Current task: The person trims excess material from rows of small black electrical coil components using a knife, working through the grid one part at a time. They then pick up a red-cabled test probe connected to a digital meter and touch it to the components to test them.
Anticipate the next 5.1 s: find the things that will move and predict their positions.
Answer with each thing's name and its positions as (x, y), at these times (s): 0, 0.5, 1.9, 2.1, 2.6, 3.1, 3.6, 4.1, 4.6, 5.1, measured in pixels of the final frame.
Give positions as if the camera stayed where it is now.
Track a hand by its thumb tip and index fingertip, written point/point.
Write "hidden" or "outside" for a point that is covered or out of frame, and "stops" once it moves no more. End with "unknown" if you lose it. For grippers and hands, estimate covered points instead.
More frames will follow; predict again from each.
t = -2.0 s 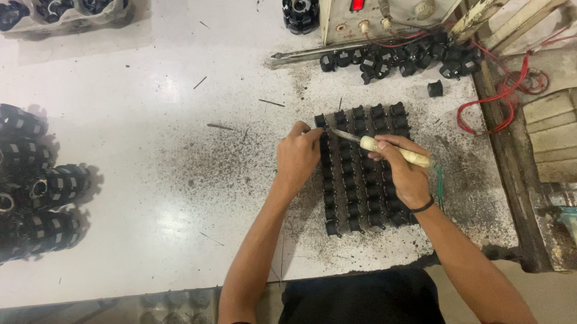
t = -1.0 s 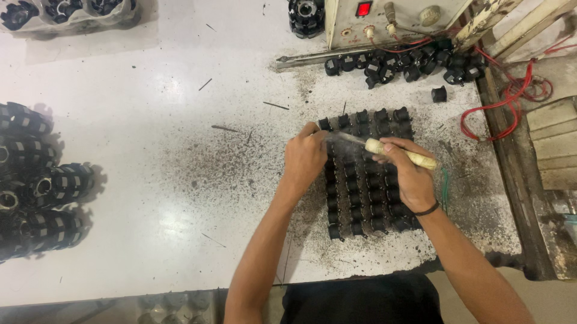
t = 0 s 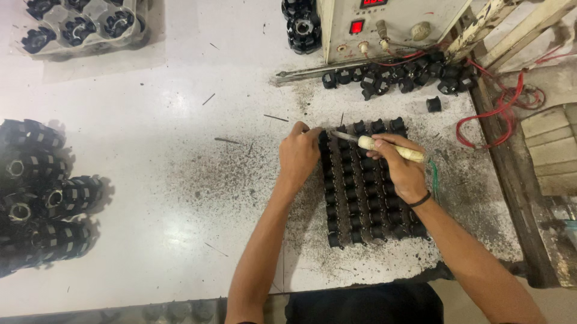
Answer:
cream-handled tool with metal tip: (377, 146) (378, 146) (403, 142) (399, 144) (399, 144) (400, 144) (399, 143) (404, 160) stops
left hand: (313, 135)/(320, 128) (320, 138)/(325, 132) (326, 127)/(330, 128) (333, 110)/(339, 104) (339, 131)/(345, 128) (345, 132)/(342, 133) (340, 132)/(341, 130) (336, 144)/(342, 139) stops
right hand: (377, 141)/(372, 134) (379, 142)/(373, 135) (406, 137)/(401, 132) (401, 138)/(396, 133) (401, 140)/(395, 134) (403, 138)/(396, 132) (401, 139)/(395, 133) (406, 157)/(402, 150) stops

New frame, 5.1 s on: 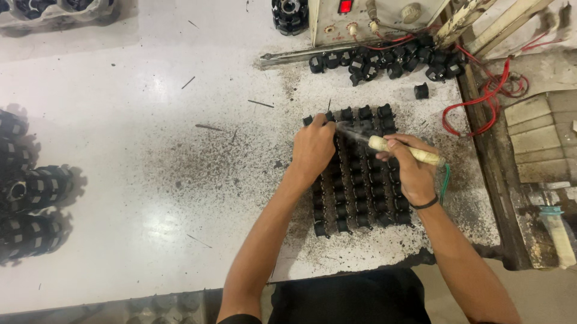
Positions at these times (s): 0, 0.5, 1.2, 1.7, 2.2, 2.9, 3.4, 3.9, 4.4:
cream-handled tool with metal tip: (389, 147) (392, 146) (391, 164) (391, 161) (391, 162) (391, 162) (393, 177) stops
left hand: (326, 134)/(330, 129) (328, 134)/(330, 134) (324, 146)/(330, 140) (325, 145)/(330, 141) (325, 147)/(331, 142) (325, 147)/(329, 139) (324, 161)/(330, 153) (327, 159)/(332, 157) (329, 160)/(333, 154)
right hand: (393, 142)/(388, 136) (394, 143)/(390, 136) (392, 162)/(387, 155) (393, 158)/(388, 151) (393, 158)/(388, 152) (393, 159)/(388, 151) (395, 175)/(390, 168) stops

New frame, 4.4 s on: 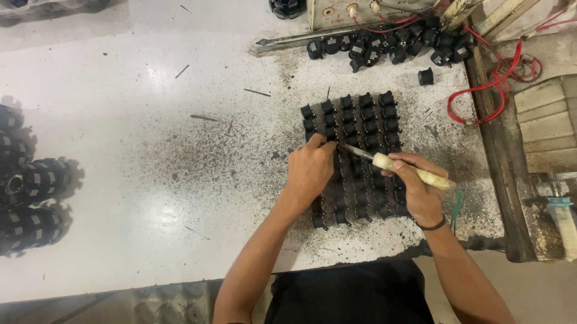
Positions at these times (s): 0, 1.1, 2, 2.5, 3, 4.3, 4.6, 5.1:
cream-handled tool with metal tip: (396, 167) (399, 180) (401, 180) (397, 179) (402, 196) (402, 198) (405, 197) (403, 215)
left hand: (329, 150)/(333, 144) (330, 164)/(334, 157) (329, 165)/(333, 158) (332, 160)/(331, 156) (331, 179)/(337, 170) (331, 178)/(336, 169) (333, 175)/(332, 170) (334, 193)/(340, 183)
right hand: (398, 163)/(393, 157) (401, 177)/(395, 170) (404, 177)/(398, 169) (399, 178)/(393, 170) (405, 193)/(399, 185) (403, 195)/(398, 186) (407, 194)/(402, 185) (404, 212)/(399, 204)

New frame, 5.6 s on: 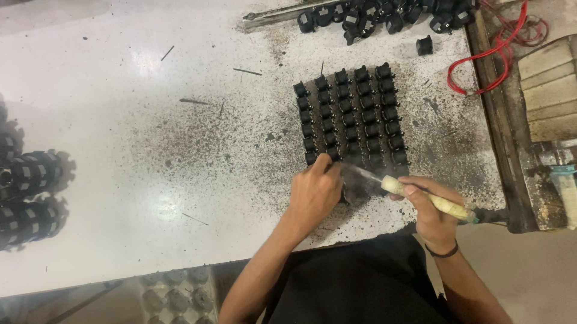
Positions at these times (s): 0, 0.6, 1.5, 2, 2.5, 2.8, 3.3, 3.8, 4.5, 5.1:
cream-handled tool with metal tip: (407, 191) (403, 193) (408, 205) (405, 210) (408, 207) (417, 207) (411, 227) (408, 224) (406, 228) (441, 222)
left hand: (336, 176)/(339, 167) (331, 171)/(336, 161) (334, 188)/(338, 179) (330, 187)/(336, 181) (334, 186)/(338, 179) (337, 184)/(336, 179) (333, 204)/(337, 194) (339, 206)/(340, 197) (332, 206)/(338, 194) (325, 201)/(338, 195)
right hand: (408, 188)/(401, 179) (403, 190)/(399, 181) (411, 201)/(404, 193) (408, 206)/(401, 197) (410, 205)/(402, 195) (422, 204)/(414, 195) (415, 222)/(408, 212) (413, 220)/(406, 211) (408, 222)/(403, 214) (453, 222)/(442, 213)

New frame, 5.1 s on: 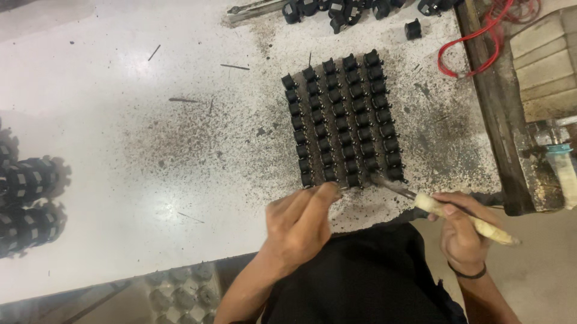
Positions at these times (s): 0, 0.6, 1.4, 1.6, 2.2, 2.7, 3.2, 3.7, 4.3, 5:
cream-handled tool with metal tip: (439, 209) (423, 211) (423, 212) (422, 215) (420, 203) (420, 196) (420, 195) (420, 196) (419, 183) (419, 175)
left hand: (320, 194)/(332, 186) (349, 192)/(355, 179) (344, 194)/(352, 181) (349, 191)/(355, 176) (341, 178)/(351, 163) (347, 177)/(352, 164) (345, 180)/(351, 166) (346, 178)/(353, 163) (337, 153)/(348, 136) (343, 161)/(348, 156)
right hand: (451, 209)/(440, 200) (429, 208)/(419, 199) (429, 210)/(420, 198) (427, 211)/(419, 200) (423, 200)/(418, 190) (428, 193)/(420, 184) (425, 193)/(419, 182) (424, 194)/(418, 184) (425, 180)/(419, 171) (426, 169)/(419, 163)

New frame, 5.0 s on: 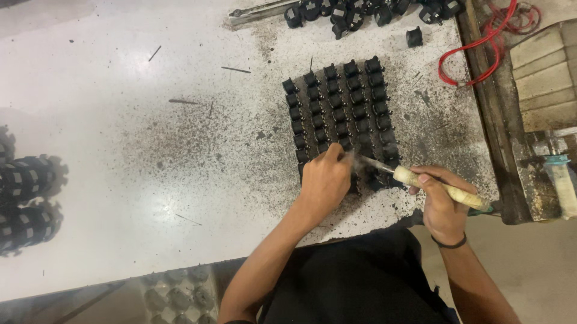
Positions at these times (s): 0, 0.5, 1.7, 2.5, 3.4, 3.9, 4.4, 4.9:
cream-handled tool with metal tip: (417, 181) (418, 183) (412, 171) (416, 160) (411, 155) (410, 144) (412, 145) (408, 148)
left hand: (342, 165)/(347, 160) (341, 165)/(348, 156) (337, 153)/(346, 142) (343, 154)/(346, 150) (330, 132)/(345, 112) (339, 134)/(346, 127) (338, 134)/(343, 131) (338, 133)/(341, 129)
right hand: (424, 176)/(417, 169) (423, 179)/(417, 171) (415, 169)/(411, 161) (425, 157)/(418, 151) (418, 152)/(412, 145) (420, 141)/(412, 137) (421, 140)/(413, 136) (415, 145)/(408, 138)

